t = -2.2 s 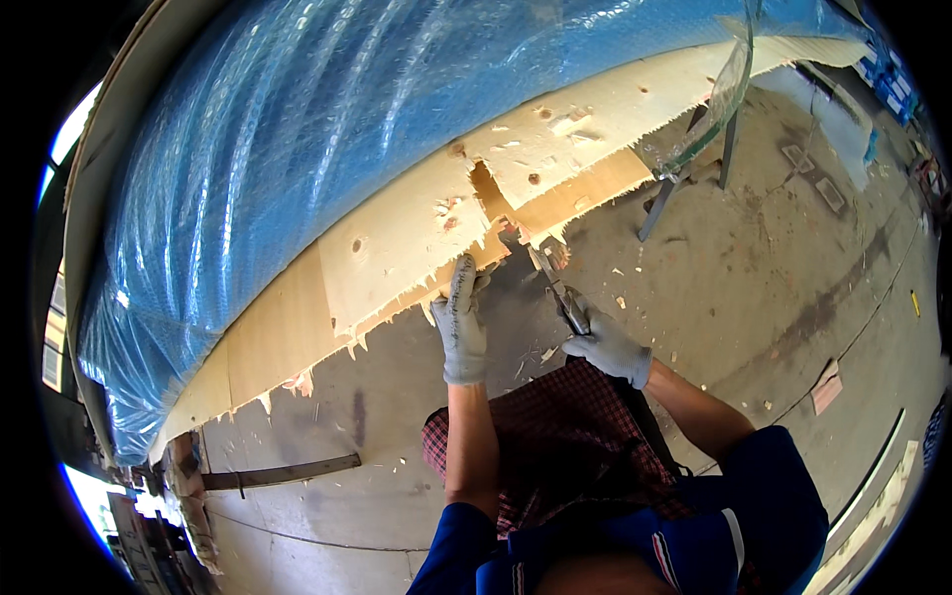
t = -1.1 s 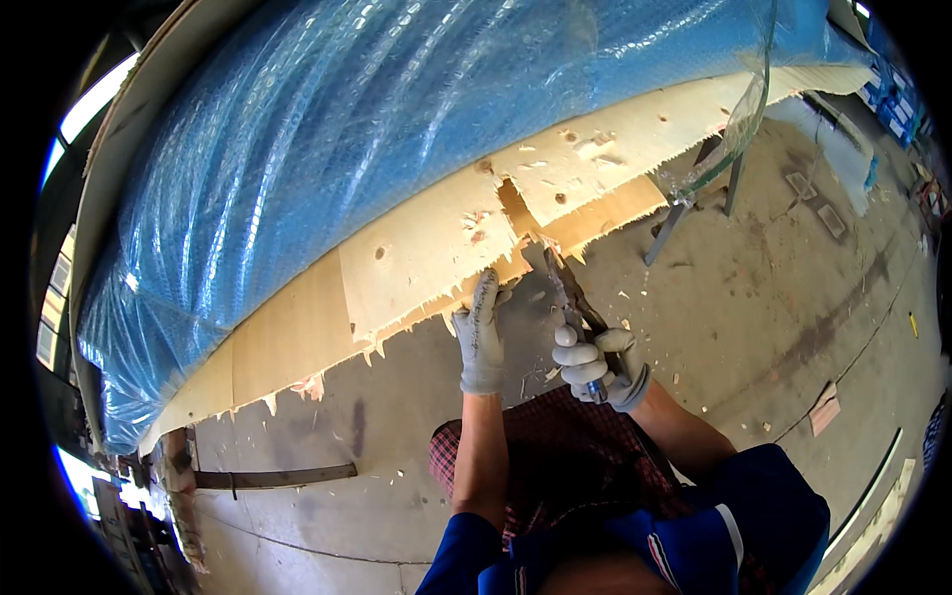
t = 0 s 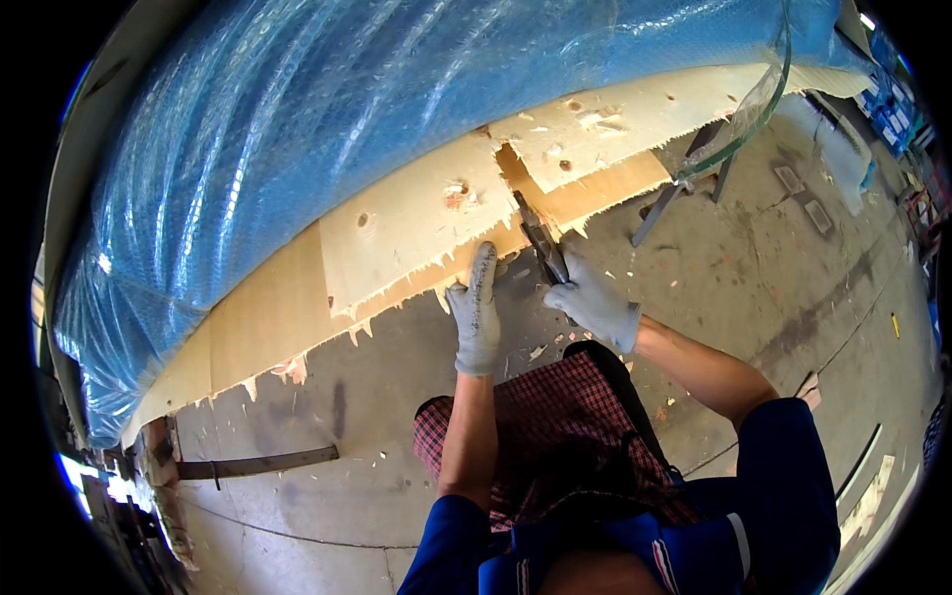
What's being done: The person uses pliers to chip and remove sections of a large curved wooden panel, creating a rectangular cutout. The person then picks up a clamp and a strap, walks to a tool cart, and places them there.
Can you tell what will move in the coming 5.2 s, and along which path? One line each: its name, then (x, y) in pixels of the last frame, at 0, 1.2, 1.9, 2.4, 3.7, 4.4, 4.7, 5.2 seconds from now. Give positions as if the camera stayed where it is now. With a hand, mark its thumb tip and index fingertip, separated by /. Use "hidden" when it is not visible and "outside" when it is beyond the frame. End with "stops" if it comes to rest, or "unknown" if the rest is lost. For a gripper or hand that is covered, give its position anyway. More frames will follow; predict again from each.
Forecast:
dark metal pliers: (541, 242) (562, 299) (548, 277) (563, 270) (554, 333) (516, 246) (494, 246) (517, 274)
right hand: (549, 294)/(550, 274) (559, 338)/(553, 330) (535, 307)/(531, 308) (557, 299)/(555, 301) (545, 363)/(536, 363) (508, 286)/(515, 290) (516, 255)/(525, 255) (514, 313)/(517, 315)

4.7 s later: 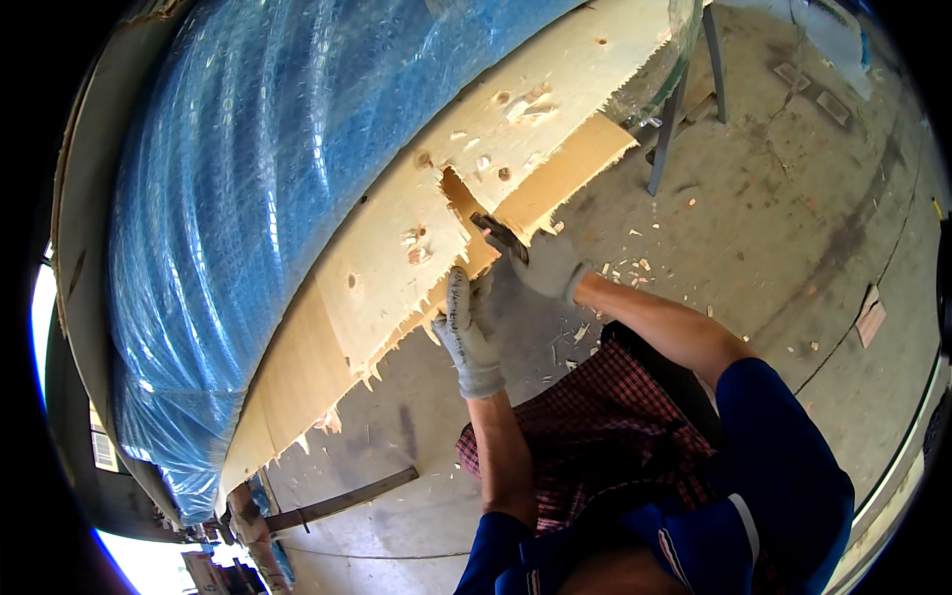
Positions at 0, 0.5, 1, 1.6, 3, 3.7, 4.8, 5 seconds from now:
dark metal pliers: (503, 238) (533, 261) (526, 251) (553, 269) (533, 251) (536, 250) (530, 248) (525, 238)
left hand: (467, 268)/(467, 250) (474, 276)/(470, 259) (480, 278)/(475, 264) (480, 277)/(476, 261) (470, 266)/(488, 256) (485, 289)/(479, 261) (478, 269)/(473, 246) (449, 263)/(451, 236)
right hand: (527, 242)/(538, 238) (538, 303)/(543, 304) (524, 296)/(539, 294) (548, 298)/(566, 293) (560, 314)/(572, 313) (559, 314)/(569, 310) (543, 311)/(537, 301) (544, 276)/(548, 260)

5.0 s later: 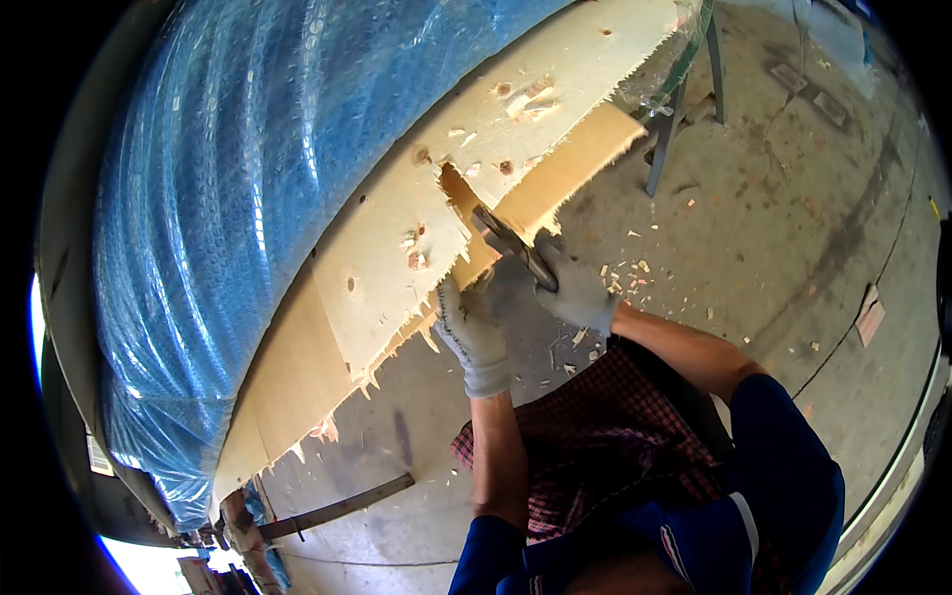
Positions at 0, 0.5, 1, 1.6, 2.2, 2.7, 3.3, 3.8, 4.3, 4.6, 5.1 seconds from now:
dark metal pliers: (515, 247) (529, 262) (522, 249) (509, 235) (515, 233) (489, 203) (538, 261) (520, 240) (517, 245) (530, 266) (531, 270)
left hand: (438, 274)/(439, 247) (465, 290)/(448, 260) (457, 278)/(449, 252) (472, 280)/(461, 259) (459, 265)/(451, 248) (449, 261)/(445, 245) (462, 272)/(469, 269) (459, 274)/(466, 267) (460, 270)/(467, 247) (451, 279)/(460, 257) (463, 282)/(477, 263)
right hand: (536, 285)/(540, 269) (539, 303)/(541, 305) (555, 310)/(547, 290) (537, 290)/(548, 278) (536, 292)/(537, 276) (498, 238)/(501, 223) (562, 310)/(570, 297) (559, 293)/(561, 273) (557, 295)/(553, 269) (573, 311)/(568, 297) (572, 315)/(561, 290)

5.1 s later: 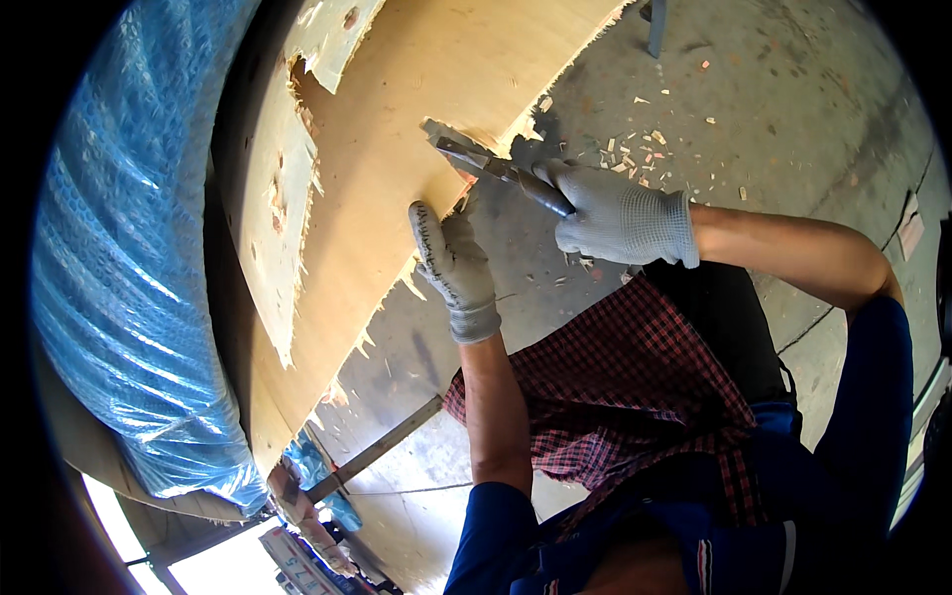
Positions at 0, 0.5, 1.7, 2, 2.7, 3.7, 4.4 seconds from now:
dark metal pliers: (503, 171) (489, 173) (549, 238) (510, 202) (453, 160) (548, 212) (457, 173)
left hand: (413, 208)/(430, 177) (423, 217)/(445, 190) (386, 218)/(402, 191) (392, 217)/(411, 191) (399, 210)/(422, 194) (374, 210)/(390, 185) (383, 212)/(405, 192)
right hand: (569, 225)/(551, 191) (547, 223)/(537, 181) (555, 265)/(535, 271) (551, 259)/(538, 231) (495, 209)/(512, 194) (561, 253)/(561, 242) (503, 230)/(503, 200)

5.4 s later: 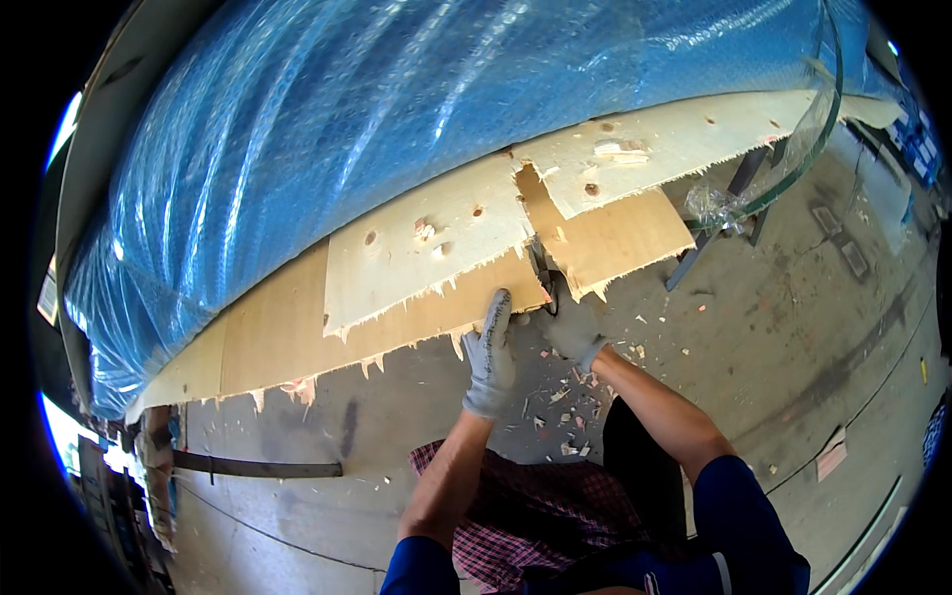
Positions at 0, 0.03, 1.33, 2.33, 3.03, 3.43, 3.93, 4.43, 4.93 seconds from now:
dark metal pliers: (546, 280) (549, 281) (573, 343) (559, 320) (544, 332) (542, 334) (608, 346) (547, 347) (542, 345)
left hand: (505, 300)/(510, 291) (507, 303)/(511, 292) (521, 320)/(516, 281) (511, 344)/(517, 320) (515, 344)/(518, 335) (515, 345)/(520, 340) (515, 341)/(522, 340) (522, 352)/(527, 341) (513, 360)/(525, 348)
right hand: (542, 313)/(550, 274) (541, 309)/(549, 272) (565, 355)/(560, 356) (544, 346)/(544, 349) (539, 323)/(537, 329) (533, 329)/(531, 346) (607, 351)/(596, 347) (541, 349)/(534, 354) (526, 363)/(524, 359)

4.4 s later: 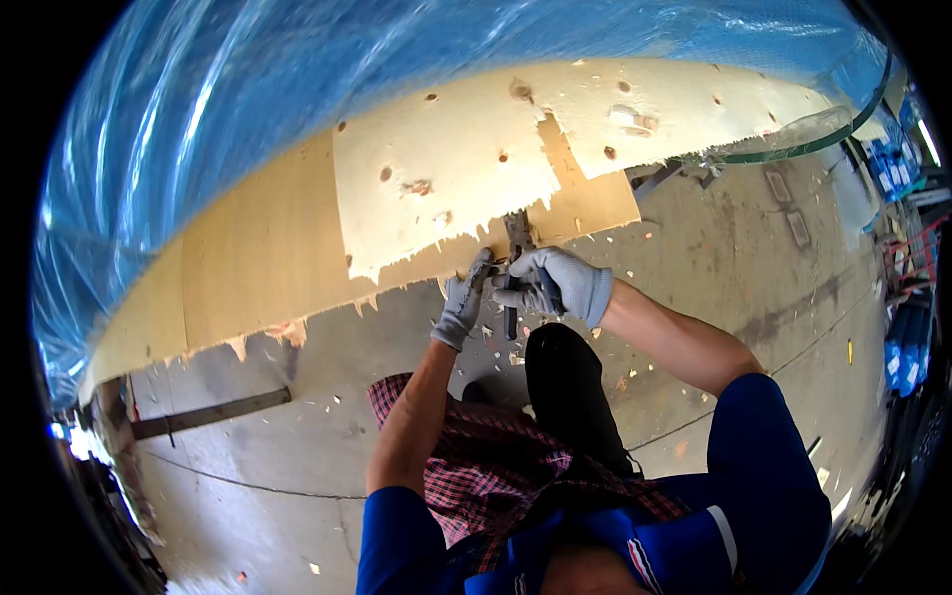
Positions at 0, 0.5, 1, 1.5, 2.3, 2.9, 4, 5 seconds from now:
dark metal pliers: (521, 262) (507, 257) (499, 249) (486, 227) (500, 324) (552, 436) (511, 243) (482, 225)
left hand: (486, 263)/(489, 251) (477, 272)/(487, 259) (452, 239)/(473, 245) (460, 234)/(483, 250) (496, 213)/(514, 205) (457, 176)/(493, 183) (453, 251)/(477, 247) (455, 240)/(473, 253)
right hand: (515, 264)/(506, 268) (492, 276)/(489, 271) (503, 272)/(505, 265) (491, 255)/(487, 257) (481, 320)/(479, 332) (522, 453)/(519, 432) (522, 295)/(528, 285) (490, 262)/(483, 249)

